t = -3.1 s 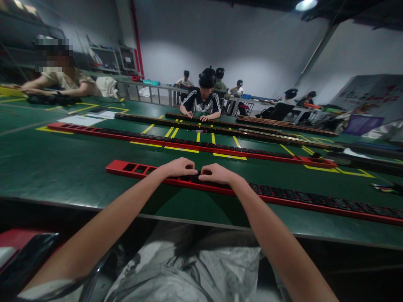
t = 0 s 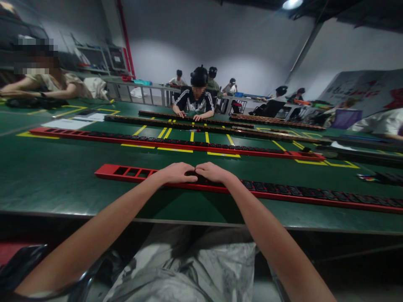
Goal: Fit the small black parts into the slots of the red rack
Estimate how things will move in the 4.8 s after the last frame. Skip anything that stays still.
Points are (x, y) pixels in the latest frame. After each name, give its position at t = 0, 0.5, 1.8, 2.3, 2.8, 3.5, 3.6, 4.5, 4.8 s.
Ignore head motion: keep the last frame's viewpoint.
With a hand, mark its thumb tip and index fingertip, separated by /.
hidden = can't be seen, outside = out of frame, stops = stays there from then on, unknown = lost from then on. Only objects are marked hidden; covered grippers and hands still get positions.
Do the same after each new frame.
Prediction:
left hand: (198, 179)/(196, 176) (198, 179)/(195, 176) (194, 171)/(189, 177) (194, 171)/(189, 177) (194, 172)/(190, 178) (193, 171)/(188, 177) (193, 171)/(188, 177) (194, 174)/(191, 178) (193, 179)/(193, 176)
right hand: (195, 171)/(198, 177) (195, 171)/(197, 177) (192, 179)/(195, 177) stops

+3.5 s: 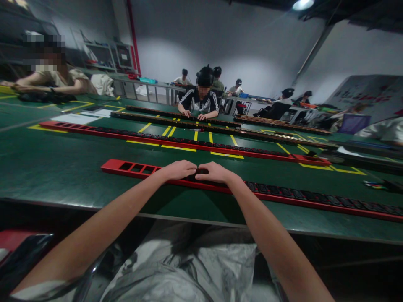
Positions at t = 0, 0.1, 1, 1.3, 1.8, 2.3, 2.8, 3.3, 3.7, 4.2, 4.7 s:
left hand: (197, 171)/(192, 176) (197, 171)/(191, 176) (198, 174)/(194, 177) (197, 178)/(196, 175) (197, 187)/(197, 175) (190, 183)/(185, 171) (196, 184)/(194, 173) (199, 179)/(198, 173) stops

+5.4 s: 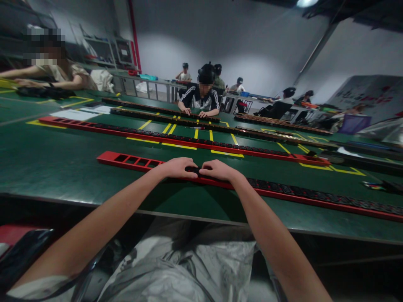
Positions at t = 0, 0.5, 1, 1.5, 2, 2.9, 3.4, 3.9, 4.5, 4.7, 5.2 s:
long red slotted rack: (253, 187) (253, 187) (253, 187) (253, 187) (253, 187) (253, 187) (253, 187) (252, 186) (243, 183) stops
left hand: (198, 176)/(198, 170) (197, 176)/(197, 169) (197, 176)/(197, 169) (197, 177)/(197, 170) (198, 177)/(197, 170) (200, 175)/(198, 172) (197, 175)/(200, 170) (202, 181)/(197, 172) (193, 178)/(189, 169) (196, 178)/(194, 169) (200, 175)/(200, 171)

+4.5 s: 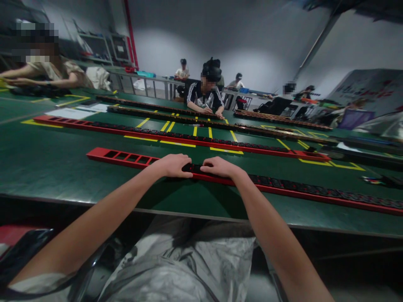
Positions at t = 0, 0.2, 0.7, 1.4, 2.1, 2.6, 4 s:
left hand: (192, 176)/(188, 167) (196, 176)/(194, 167) (200, 173)/(199, 168) stops

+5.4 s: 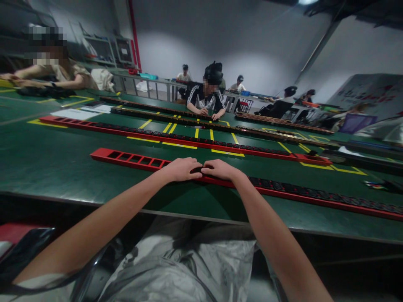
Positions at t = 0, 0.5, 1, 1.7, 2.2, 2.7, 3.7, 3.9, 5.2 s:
long red slotted rack: (246, 184) (245, 184) (238, 181) (234, 180) stops
left hand: (201, 175)/(200, 170) (200, 179)/(197, 170) (192, 177)/(192, 167) (196, 172)/(197, 167) stops

